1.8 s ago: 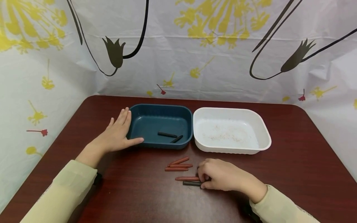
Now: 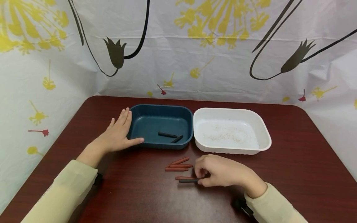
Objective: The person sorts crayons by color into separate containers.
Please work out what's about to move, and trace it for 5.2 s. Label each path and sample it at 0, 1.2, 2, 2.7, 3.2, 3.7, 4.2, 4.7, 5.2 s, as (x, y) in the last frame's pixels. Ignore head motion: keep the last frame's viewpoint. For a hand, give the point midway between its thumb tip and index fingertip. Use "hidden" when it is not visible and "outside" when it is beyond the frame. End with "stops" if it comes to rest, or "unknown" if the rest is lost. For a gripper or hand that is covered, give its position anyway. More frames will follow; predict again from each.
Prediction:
black crayon: (189, 181) (175, 164) (172, 149) (169, 137) (169, 131) (168, 127) (169, 123) (175, 130) (175, 130)
right hand: (204, 182) (190, 166) (186, 152) (181, 142) (180, 136) (180, 132) (180, 127) (182, 124) (188, 123)

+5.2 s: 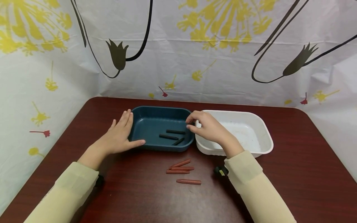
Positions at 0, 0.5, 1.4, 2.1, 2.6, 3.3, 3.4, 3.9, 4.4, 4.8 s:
right hand: (190, 126) (199, 125) (224, 128) (249, 128) (261, 130) (261, 137) stops

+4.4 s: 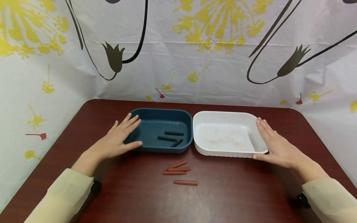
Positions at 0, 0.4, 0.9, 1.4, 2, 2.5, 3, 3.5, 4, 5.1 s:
left hand: (144, 132) (146, 137) (153, 145) (164, 157) (172, 165) (181, 174) (188, 180) (187, 183) stops

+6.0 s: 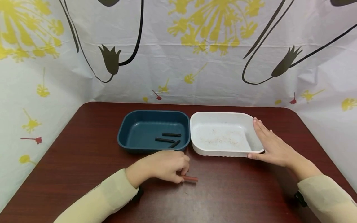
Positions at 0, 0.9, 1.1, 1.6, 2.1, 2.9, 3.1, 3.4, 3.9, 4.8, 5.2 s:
red crayon: (187, 178) (194, 168) (195, 163) (200, 157) (202, 149) (201, 139) (203, 138) (204, 135) (205, 131) (203, 141) (203, 141)
left hand: (184, 178) (192, 169) (193, 164) (196, 157) (198, 150) (199, 141) (201, 139) (202, 136) (204, 133) (200, 134) (199, 136)

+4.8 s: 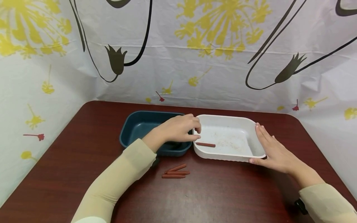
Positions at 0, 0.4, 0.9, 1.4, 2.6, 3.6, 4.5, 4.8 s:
left hand: (202, 137) (201, 139) (201, 143) (201, 148) (193, 162) (187, 174) (185, 177) (185, 177)

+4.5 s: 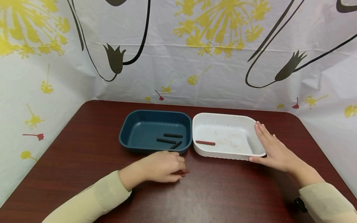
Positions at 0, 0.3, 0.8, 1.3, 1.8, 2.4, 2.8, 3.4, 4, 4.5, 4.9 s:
red crayon: (181, 172) (181, 172) (181, 172) (180, 172) (180, 175) (178, 175) (178, 175) (181, 173) (189, 165) (196, 158) (202, 151)
left hand: (185, 176) (185, 176) (185, 175) (185, 175) (184, 178) (183, 178) (183, 177) (188, 176) (197, 169) (203, 160) (209, 154)

